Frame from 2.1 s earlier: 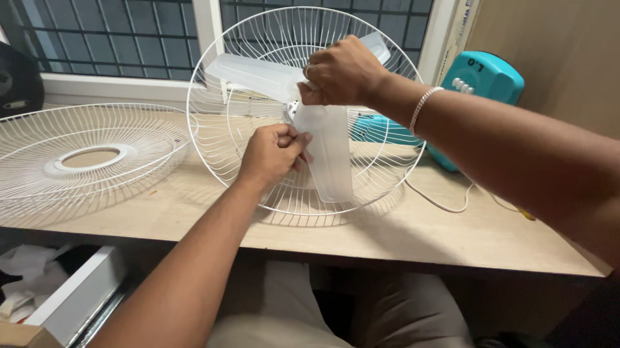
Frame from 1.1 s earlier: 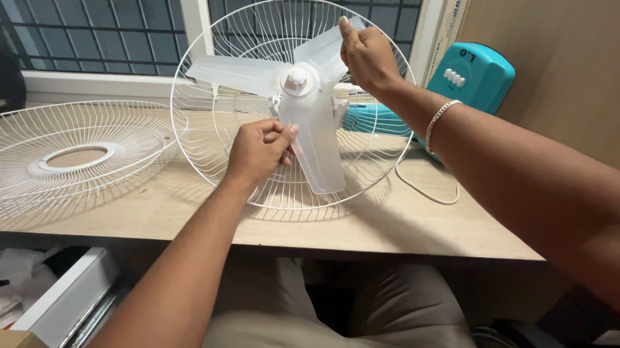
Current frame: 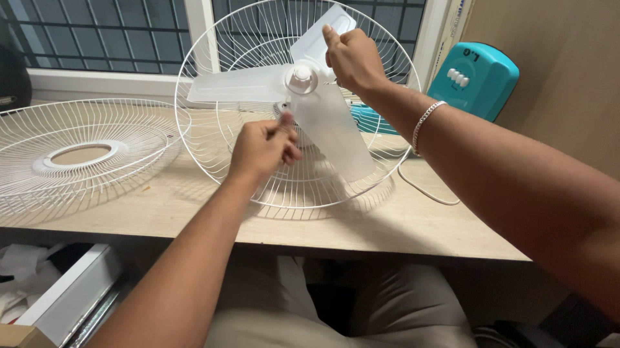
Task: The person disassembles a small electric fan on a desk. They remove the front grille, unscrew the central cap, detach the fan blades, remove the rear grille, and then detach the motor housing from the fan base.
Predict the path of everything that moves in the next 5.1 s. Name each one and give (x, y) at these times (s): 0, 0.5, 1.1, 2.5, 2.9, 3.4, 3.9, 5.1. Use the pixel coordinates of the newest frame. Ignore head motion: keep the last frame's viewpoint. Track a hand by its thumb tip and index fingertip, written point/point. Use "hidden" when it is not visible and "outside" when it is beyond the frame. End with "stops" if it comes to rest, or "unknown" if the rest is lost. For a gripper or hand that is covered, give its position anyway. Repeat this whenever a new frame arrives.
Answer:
left hand: (290, 113)/(295, 139) (251, 83)/(270, 104) (260, 95)/(272, 112) (264, 101)/(280, 117) (264, 101)/(280, 119) (264, 103)/(281, 119) (264, 100)/(281, 116) (268, 107)/(285, 122)
right hand: (325, 25)/(332, 67) (280, 80)/(324, 79) (296, 63)/(323, 83) (288, 78)/(322, 74) (296, 69)/(326, 81) (297, 62)/(318, 82) (304, 86)/(299, 71) (289, 76)/(318, 84)

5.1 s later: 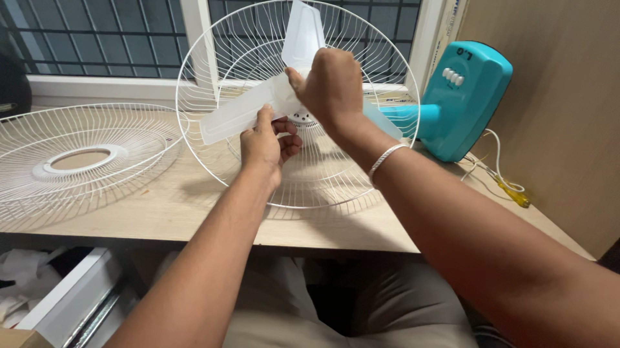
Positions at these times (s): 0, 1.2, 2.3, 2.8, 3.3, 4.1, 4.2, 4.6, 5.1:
left hand: (266, 105)/(285, 121) (267, 104)/(285, 119) (276, 112)/(300, 133) stops
right hand: (288, 74)/(317, 82) (294, 88)/(314, 68) (307, 81)/(295, 69) (293, 83)/(307, 69) (296, 84)/(316, 77) (305, 84)/(297, 45) (310, 87)/(299, 48) (302, 85)/(299, 57) (292, 87)/(304, 54)

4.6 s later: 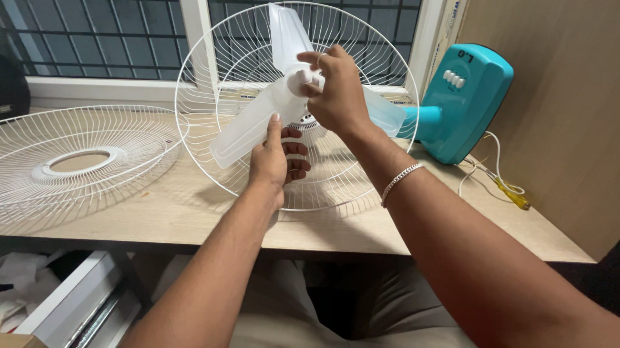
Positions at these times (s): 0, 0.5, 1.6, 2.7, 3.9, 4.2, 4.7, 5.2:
white plastic blade cap: (304, 79) (306, 80) (304, 80) (300, 80) (302, 83) (319, 54) (358, 143) (345, 149)
left hand: (274, 116)/(298, 138) (275, 117)/(299, 139) (273, 115)/(299, 137) (270, 118)/(296, 138) (270, 117)/(296, 139) (270, 119)/(296, 139) (272, 109)/(304, 139) (340, 144)/(338, 146)
right hand: (303, 89)/(299, 62) (292, 91)/(305, 58) (305, 94)/(302, 71) (314, 87)/(305, 63) (296, 90)/(302, 67) (319, 64)/(325, 54) (363, 148)/(367, 125) (343, 164)/(359, 139)

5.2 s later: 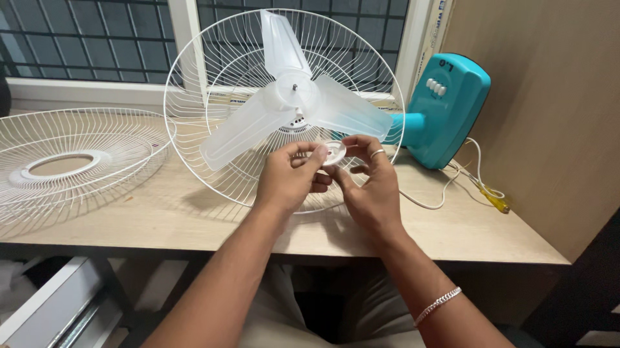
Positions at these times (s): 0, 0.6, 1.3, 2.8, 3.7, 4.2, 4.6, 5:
white plastic blade cap: (330, 153) (250, 140) (99, 202) (86, 190) stops
white wire front grille with center ring: (60, 167) (60, 167) (78, 157) (72, 146) stops
left hand: (326, 148)/(324, 150) (266, 152)/(249, 138) (48, 192)/(35, 190) (73, 188)/(67, 177) (259, 87)/(255, 84) (270, 110)/(257, 105) (284, 132)/(272, 124) (243, 92)/(241, 108)
right hand: (329, 167)/(345, 143) (259, 159)/(264, 137) (100, 232)/(119, 202) (162, 223)/(149, 176) (358, 128)/(380, 109) (327, 129)/(341, 127) (313, 142)/(326, 136) (335, 142)/(341, 138)

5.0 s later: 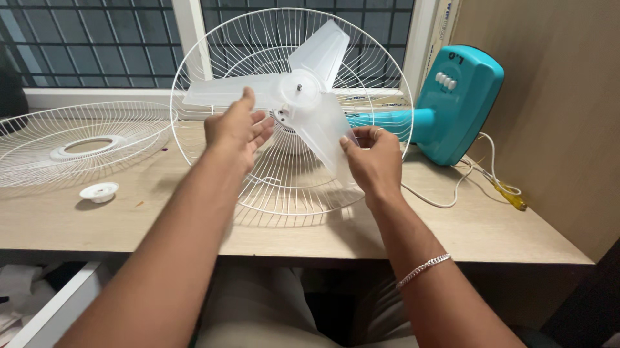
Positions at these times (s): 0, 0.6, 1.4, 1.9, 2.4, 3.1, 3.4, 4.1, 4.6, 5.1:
translucent three-blade fan propeller: (299, 91) (301, 91) (300, 90) (304, 89) (300, 87) (293, 70) (269, 55) (177, 45) (141, 52) (58, 80)
left hand: (250, 91)/(248, 107) (269, 95)/(279, 104) (282, 80)/(294, 95) (304, 85)/(301, 98) (302, 84)/(299, 100) (289, 73)/(294, 84) (290, 137)/(296, 138) (224, 133)/(228, 129) (197, 140)/(193, 114) (115, 132)/(115, 127)
right hand: (342, 139)/(348, 135) (334, 147)/(340, 137) (329, 159)/(328, 143) (329, 160)/(327, 145) (329, 161)/(327, 145) (327, 152)/(325, 135) (307, 142)/(306, 123) (244, 151)/(247, 143) (215, 134)/(216, 129) (144, 139)/(151, 122)

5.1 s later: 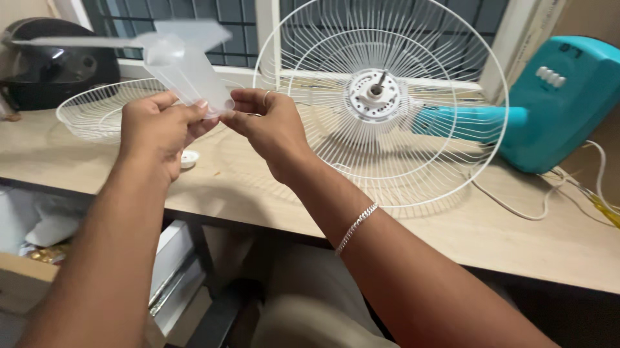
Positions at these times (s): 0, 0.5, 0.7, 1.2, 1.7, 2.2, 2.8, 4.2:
translucent three-blade fan propeller: (167, 50) (153, 103) (159, 110) (164, 112) (164, 112) (164, 112) (164, 112) hidden
left hand: (202, 104)/(201, 100) (171, 103)/(167, 106) (165, 109)/(160, 118) (165, 106)/(160, 112) (220, 84)/(228, 97) (381, 96)/(363, 86) (374, 83)/(376, 86) (359, 91)/(366, 74)
right hand: (228, 113)/(233, 97) (192, 117)/(204, 94) (194, 123)/(205, 100) (216, 129)/(221, 110) (249, 107)/(250, 88) (403, 100)/(410, 81) (415, 112)/(414, 101) (384, 95)/(380, 79)

